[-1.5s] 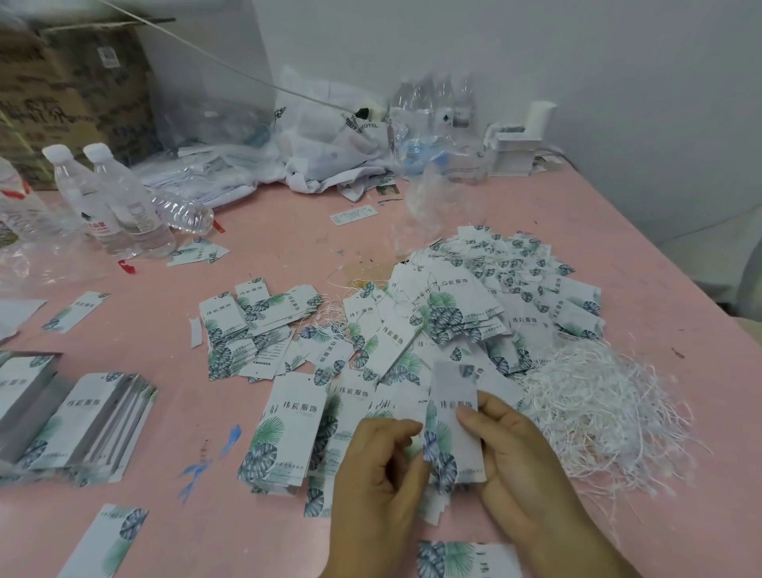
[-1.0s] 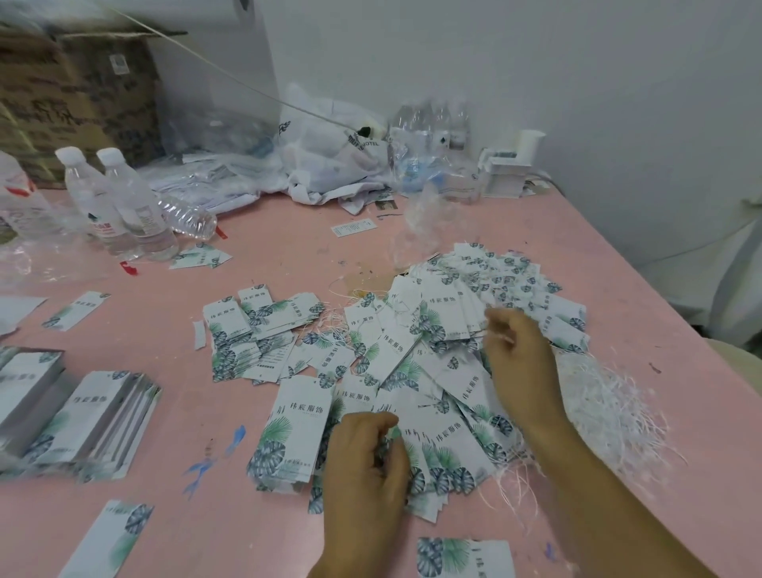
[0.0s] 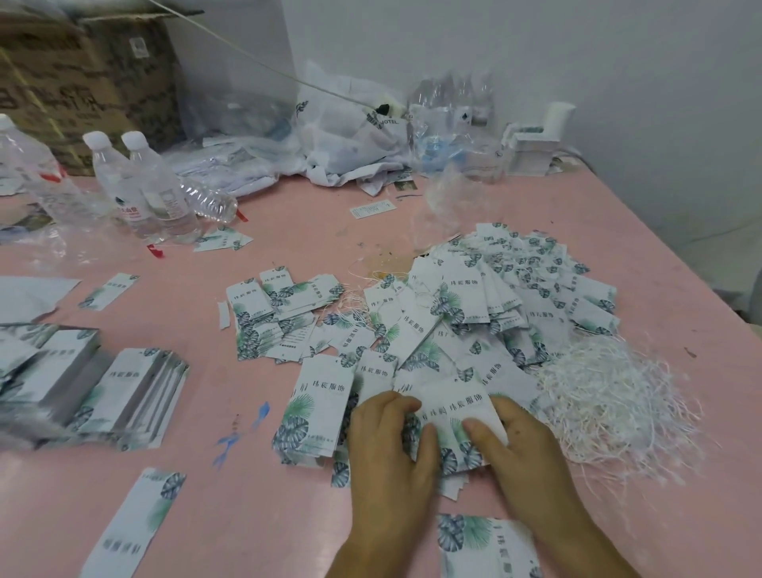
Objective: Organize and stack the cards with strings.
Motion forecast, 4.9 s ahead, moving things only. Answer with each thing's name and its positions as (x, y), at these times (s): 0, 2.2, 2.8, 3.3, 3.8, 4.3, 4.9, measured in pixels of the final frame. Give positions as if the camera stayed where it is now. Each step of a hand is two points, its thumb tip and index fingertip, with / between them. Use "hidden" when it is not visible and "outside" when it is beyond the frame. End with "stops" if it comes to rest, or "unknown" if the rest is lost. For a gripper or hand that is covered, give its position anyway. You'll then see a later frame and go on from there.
leaf-print paper tags: (458, 425) hidden hidden (418, 426) (421, 432) (415, 440) (407, 434)
white tag string: hidden hidden hidden (527, 449) (495, 429) (468, 405) (441, 437)

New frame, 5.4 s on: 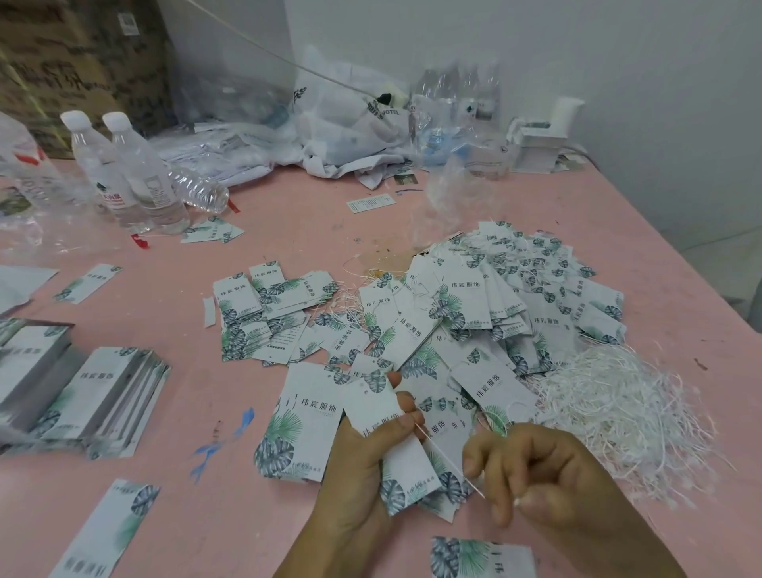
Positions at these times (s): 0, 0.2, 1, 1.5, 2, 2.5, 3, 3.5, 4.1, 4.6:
leaf-print paper tags: (389, 443) (389, 443) (411, 453) (414, 454) (420, 453) (431, 451) (430, 451) (435, 460) (435, 465) (438, 467)
white tag string: (457, 466) (462, 467) (441, 441) (444, 439) (467, 426) (454, 417) (449, 420) hidden hidden hidden
left hand: (422, 421)/(405, 374) (426, 424)/(405, 376) (457, 444)/(444, 401) (444, 435)/(441, 403) (421, 432)/(443, 405) (461, 438)/(465, 421) (455, 430)/(449, 407) (447, 461)/(452, 416) (450, 429)/(452, 424) (452, 434)/(443, 441)
right hand: (499, 489)/(506, 473) (534, 482)/(551, 478) (438, 452)/(431, 430) (448, 448)/(443, 433) (466, 423)/(463, 431) (455, 417)/(449, 421) (448, 424)/(448, 422) (441, 424)/(445, 431) (451, 427)/(452, 433) (450, 432)/(449, 442)

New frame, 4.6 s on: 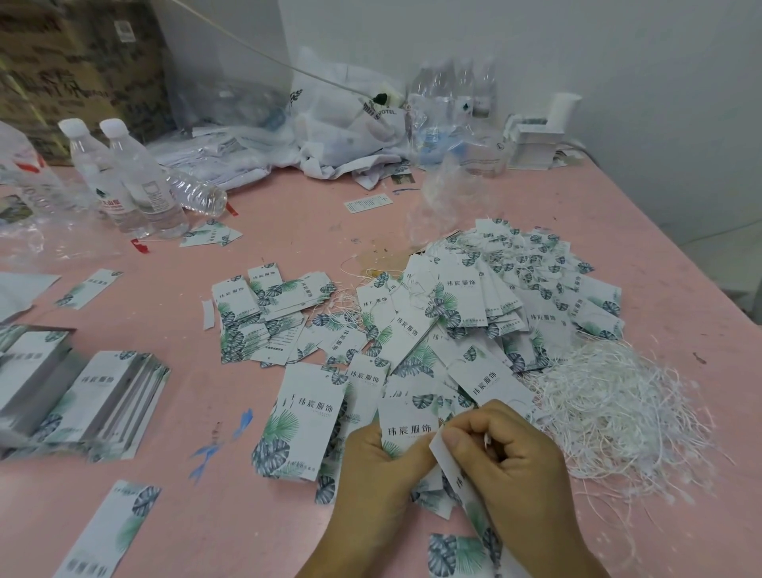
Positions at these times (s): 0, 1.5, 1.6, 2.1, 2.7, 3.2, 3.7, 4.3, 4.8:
leaf-print paper tags: (433, 465) (438, 457) (439, 457) (447, 458) (446, 461) (441, 464) (468, 470) (452, 471) (477, 484)
white tag string: hidden (483, 424) (481, 424) (484, 424) (462, 426) (443, 428) (441, 425) (448, 428) (453, 432)
left hand: (447, 432)/(440, 439) (437, 434)/(451, 414) (444, 437)/(455, 415) (446, 436)/(453, 398) (426, 435)/(452, 416) (437, 427)/(437, 424) (380, 397)/(390, 397) (385, 391)/(387, 399) (445, 443)/(445, 422)
right hand: (444, 430)/(443, 440) (452, 416)/(453, 422) (449, 418)/(450, 419) (455, 420)/(453, 418) (453, 423)/(452, 426) (440, 436)/(437, 435) (506, 404)/(484, 382) (504, 420)/(491, 398) (473, 424)/(464, 404)

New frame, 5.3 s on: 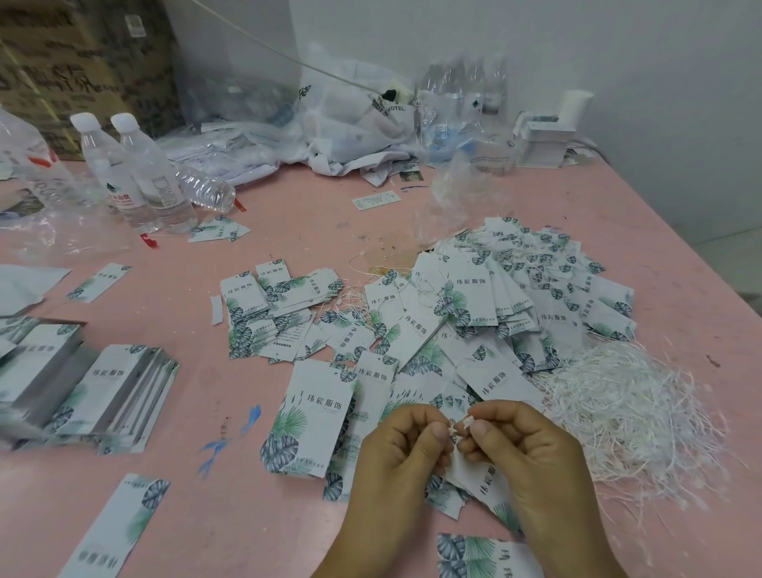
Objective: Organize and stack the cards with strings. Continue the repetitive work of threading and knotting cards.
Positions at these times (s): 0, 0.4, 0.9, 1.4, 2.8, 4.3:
leaf-print paper tags: (479, 480) (471, 480) (468, 481) (466, 480) (474, 445) (483, 287)
white tag string: (460, 428) (456, 427) (455, 426) (455, 428) (440, 424) hidden
small spread of leaf-print tags: (487, 558) (487, 558) (487, 558) (487, 558) (487, 558) outside
left hand: (445, 428)/(453, 431) (450, 430)/(452, 438) (443, 428)/(446, 436) (451, 432)/(461, 437) (438, 420)/(439, 430) (427, 425)/(439, 412)
right hand: (467, 429)/(465, 416) (459, 432)/(457, 421) (458, 432)/(458, 423) (454, 435)/(451, 426) (469, 439)/(448, 410) (481, 567)/(469, 516)

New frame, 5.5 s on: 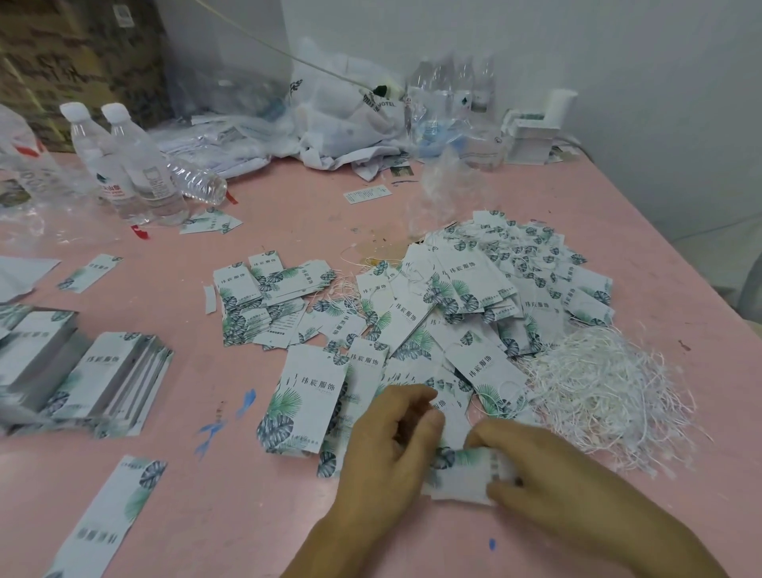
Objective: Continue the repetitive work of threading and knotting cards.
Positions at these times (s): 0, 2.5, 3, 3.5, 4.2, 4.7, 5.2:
leaf-print paper tags: hidden hidden hidden (397, 410) (405, 430) (420, 462) (423, 476)
white tag string: hidden hidden hidden hidden (510, 405) (441, 400) (450, 401)
right hand: (481, 477)/(464, 459) (331, 459)/(324, 453) unknown

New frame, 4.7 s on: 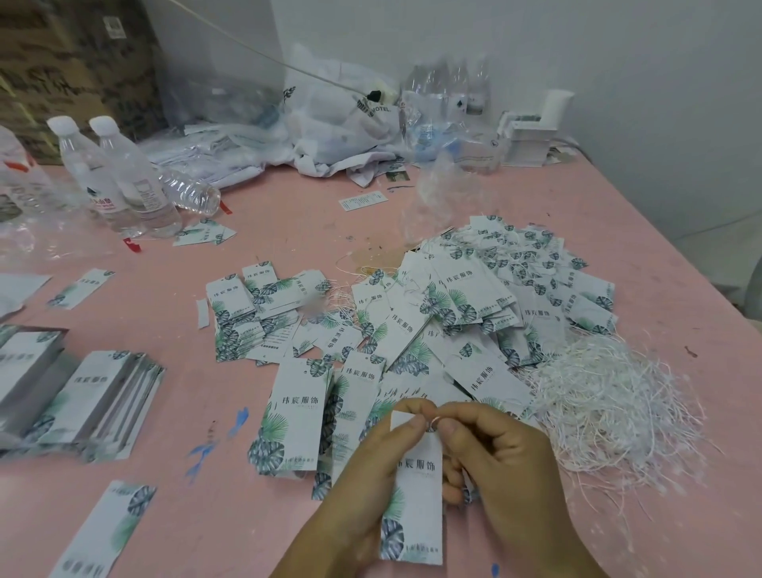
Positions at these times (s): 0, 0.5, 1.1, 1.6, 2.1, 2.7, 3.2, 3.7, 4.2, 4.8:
leaf-print paper tags: (414, 487) (418, 502) (406, 485) (410, 495) (398, 476) (390, 467) (401, 462) (415, 460) (413, 458) (419, 466)
white tag string: (436, 421) (446, 421) (480, 402) (429, 415) (446, 405) (512, 389) (485, 401) (441, 414) (438, 421) (432, 428)
left hand: (439, 423)/(446, 420) (452, 437)/(457, 443) (432, 414)/(439, 426) (437, 424)/(451, 433) (409, 396)/(419, 412) (391, 391)/(405, 405) (391, 419)/(413, 390) (427, 429)/(424, 392) (442, 444)/(427, 399) (442, 438)/(426, 401)
right hand: (440, 428)/(429, 414) (451, 421)/(448, 412) (527, 383)/(518, 386) (432, 440)/(418, 402) (493, 412)/(472, 396) (545, 375)/(532, 359) (499, 400)/(479, 379) (438, 423)/(436, 410) (434, 428)/(434, 429) (430, 438)/(431, 445)

